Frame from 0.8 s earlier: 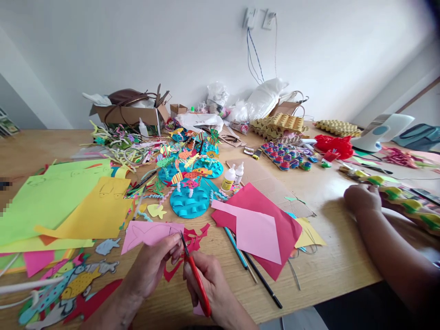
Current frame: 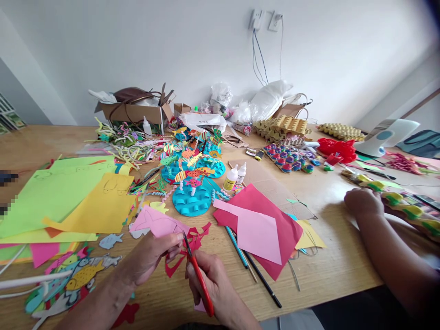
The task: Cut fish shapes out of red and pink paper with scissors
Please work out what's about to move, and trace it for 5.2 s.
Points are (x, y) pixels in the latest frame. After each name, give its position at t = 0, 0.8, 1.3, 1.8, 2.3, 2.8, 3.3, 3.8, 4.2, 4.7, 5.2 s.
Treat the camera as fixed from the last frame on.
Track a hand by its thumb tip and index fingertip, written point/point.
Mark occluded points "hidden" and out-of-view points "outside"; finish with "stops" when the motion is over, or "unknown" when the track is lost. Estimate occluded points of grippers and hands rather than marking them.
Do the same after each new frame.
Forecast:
pink paper fish: (159, 224) (160, 221) (163, 222) (165, 224) (164, 224) (165, 224) (165, 224) (166, 223) (166, 224) (171, 226) (172, 227)

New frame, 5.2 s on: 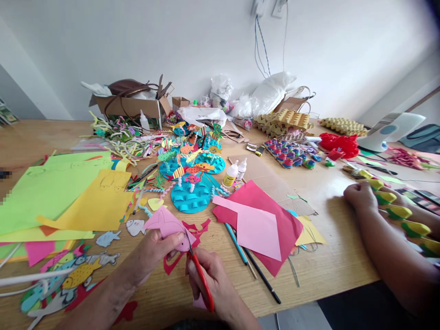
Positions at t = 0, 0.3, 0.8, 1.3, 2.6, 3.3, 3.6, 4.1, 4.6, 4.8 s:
pink paper fish: (169, 225) (169, 225) (168, 226) (166, 226) (170, 229) (171, 229) (172, 232) (172, 230) (175, 232) (175, 232)

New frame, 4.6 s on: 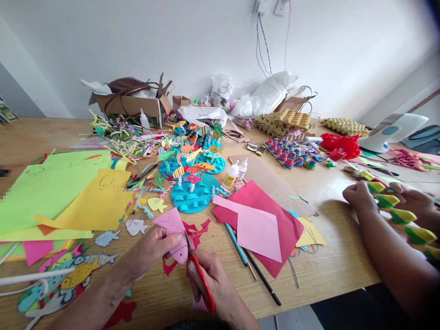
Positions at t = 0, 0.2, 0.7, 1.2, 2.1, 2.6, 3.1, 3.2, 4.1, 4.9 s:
pink paper fish: (175, 233) (175, 233) (174, 236) (173, 239) (174, 241) (174, 243) stops
left hand: (185, 236)/(174, 254) (184, 237)/(174, 254) (183, 240)/(176, 257) (181, 238)/(172, 252) (180, 236)/(170, 245) (180, 237)/(171, 245) (183, 238)/(177, 249) (183, 238)/(178, 248) (184, 238)/(185, 247) (182, 234)/(189, 239)

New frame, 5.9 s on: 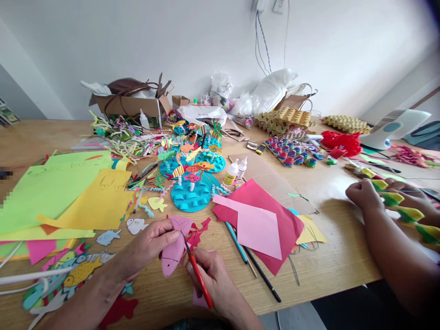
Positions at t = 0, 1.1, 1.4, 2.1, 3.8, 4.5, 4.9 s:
red-handled scissors: (195, 269) (202, 273) (204, 279) (204, 276) (201, 281) (203, 283) (206, 288)
pink paper fish: (175, 247) (186, 244) (192, 246) (196, 242) (194, 250) (196, 251) (197, 257)
left hand: (182, 233)/(191, 235) (187, 228)/(189, 224) (192, 232)/(190, 235) (192, 231)/(183, 246) (188, 231)/(182, 249) (193, 232)/(184, 248) (195, 234)/(183, 251)
right hand: (185, 261)/(198, 279) (190, 251)/(186, 277) (190, 254)/(185, 279) (190, 254)/(185, 273) (188, 262)/(188, 272) (186, 264)/(191, 277) (190, 263)/(184, 283)

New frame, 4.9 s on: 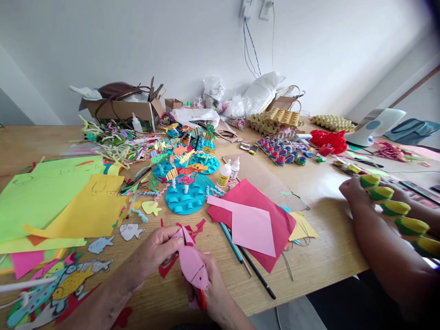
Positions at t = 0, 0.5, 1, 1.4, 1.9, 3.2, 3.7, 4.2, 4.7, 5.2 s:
red-handled scissors: (200, 290) (201, 292) (205, 257) (208, 229) (199, 213) (185, 244) (174, 249) (180, 251) (183, 252) (183, 254)
pink paper fish: (190, 259) (188, 261) (162, 253) (168, 257) (166, 244) (128, 212) (136, 215) (139, 217) stops
left hand: (188, 236)/(177, 253) (188, 239)/(178, 254) (162, 230)/(155, 241) (173, 235)/(172, 231) (162, 218)/(170, 211) (158, 206)/(155, 219) (163, 205)/(167, 213) unknown
right hand: (183, 266)/(178, 286) (185, 259)/(185, 288) (205, 240)/(196, 269) (189, 237)/(197, 232) (185, 221)/(190, 218) (172, 235)/(178, 248) (163, 238)/(169, 259) (168, 237)/(175, 256) (169, 239)/(179, 260) (170, 241)/(183, 263)

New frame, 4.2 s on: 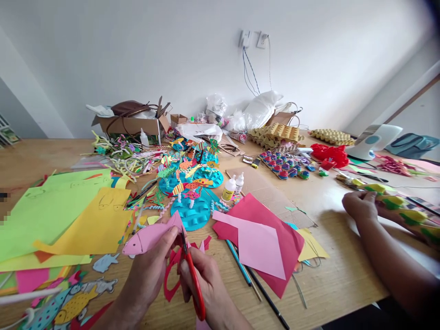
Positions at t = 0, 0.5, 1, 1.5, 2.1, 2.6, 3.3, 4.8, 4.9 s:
red-handled scissors: (191, 272) (193, 274) (193, 276) (196, 278) (196, 278) (196, 280) (197, 281) (202, 279) (203, 279)
pink paper fish: (150, 235) (152, 237) (152, 236) (154, 237) (157, 236) (159, 235) (161, 235) (172, 242) (171, 247)
right hand: (179, 258)/(185, 278) (180, 259)/(189, 282) (181, 261)/(193, 286) (184, 268)/(195, 288) (184, 272)/(191, 290) (185, 271)/(196, 288) (185, 271)/(199, 289) (193, 271)/(210, 289) (194, 272)/(210, 290)

